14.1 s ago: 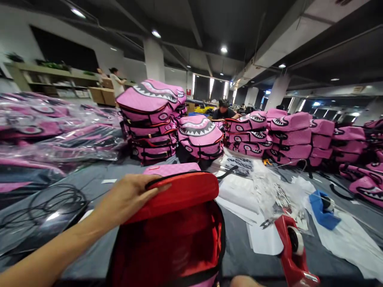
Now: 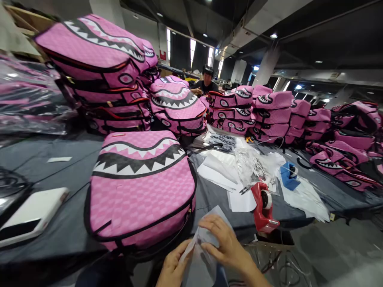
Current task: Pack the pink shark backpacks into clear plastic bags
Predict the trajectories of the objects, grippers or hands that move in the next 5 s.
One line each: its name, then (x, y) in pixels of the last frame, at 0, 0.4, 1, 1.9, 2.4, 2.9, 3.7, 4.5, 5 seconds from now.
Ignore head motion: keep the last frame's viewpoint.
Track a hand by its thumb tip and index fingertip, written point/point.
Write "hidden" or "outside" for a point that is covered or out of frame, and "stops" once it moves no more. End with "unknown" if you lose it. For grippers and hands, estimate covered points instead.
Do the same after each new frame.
pink shark backpack: (142, 190) (142, 190) (142, 190) (142, 190) (142, 190) (142, 190) (134, 179) (134, 182) (135, 183)
white wrapping paper sheet: (205, 251) (159, 266) (152, 265) (181, 239) (179, 231) (168, 245) (147, 237) (140, 227) (144, 240)
left hand: (194, 250)/(200, 244) (139, 275)/(151, 262) (129, 274)/(138, 260) (140, 261)/(160, 254) unknown
right hand: (198, 250)/(195, 228) (176, 245)/(177, 247) (171, 241)/(161, 246) (186, 218)/(192, 211) (190, 225)/(188, 218) (182, 235)/(185, 232) (175, 223)/(168, 210) (168, 230)/(159, 222) (172, 228)/(163, 231)

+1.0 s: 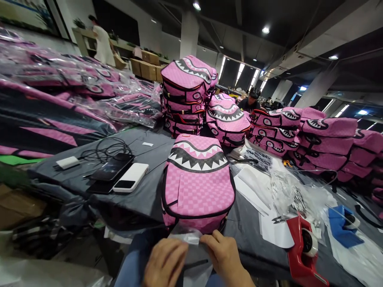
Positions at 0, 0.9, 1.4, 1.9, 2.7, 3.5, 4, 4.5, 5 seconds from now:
pink shark backpack: (197, 182) (197, 182) (197, 182) (197, 182) (198, 174) (198, 176) (196, 177) (197, 182) (197, 182)
white wrapping paper sheet: (193, 254) (215, 242) (215, 234) (203, 242) (203, 226) (199, 215) (196, 227) (199, 235) (202, 236)
left hand: (179, 251)/(186, 243) (182, 245)/(199, 247) unknown
right hand: (207, 240)/(198, 240) (222, 224)/(226, 219) (223, 232)/(224, 224) (215, 238)/(217, 237) (221, 224)/(218, 210) (214, 228)/(210, 217) (215, 228)/(208, 227) (210, 232)/(207, 223) (211, 232)/(211, 232)

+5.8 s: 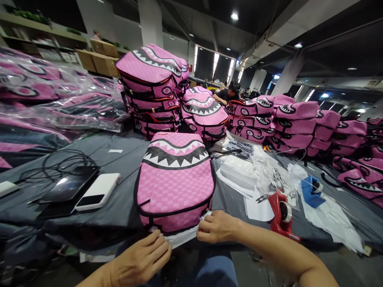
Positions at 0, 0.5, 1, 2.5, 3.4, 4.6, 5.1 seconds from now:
white wrapping paper sheet: (181, 236) (198, 224) (200, 224) (196, 228) (176, 231) (201, 221) (205, 217)
left hand: (164, 255)/(173, 251) (193, 233)/(190, 239) (191, 236)/(188, 242) (190, 237)/(186, 244) (144, 237)/(162, 233) unknown
right hand: (199, 231)/(199, 232) (203, 228)/(206, 228) (211, 213)/(210, 219) (208, 209)/(205, 212) (190, 229)/(194, 229) (211, 229)/(213, 215) (290, 226)/(289, 235)

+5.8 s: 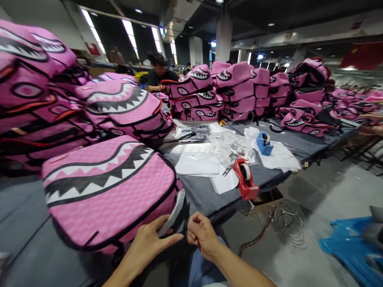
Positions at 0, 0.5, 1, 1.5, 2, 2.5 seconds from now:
white wrapping paper sheet: (174, 214) (177, 210) (176, 210) (176, 210) (175, 208) (178, 205)
piece of clear tape: (191, 220) (181, 220) (174, 222) (172, 222) hidden hidden
left hand: (182, 234)/(177, 221) (173, 222)/(177, 221) (176, 220)/(177, 223) (174, 222)/(175, 220) (171, 221)/(169, 210) (161, 241)/(177, 220)
right hand: (191, 224)/(193, 229) (180, 222)/(181, 227) (175, 224)/(178, 229) (166, 222)/(167, 224) (173, 228)/(174, 230) (189, 223)/(179, 219)

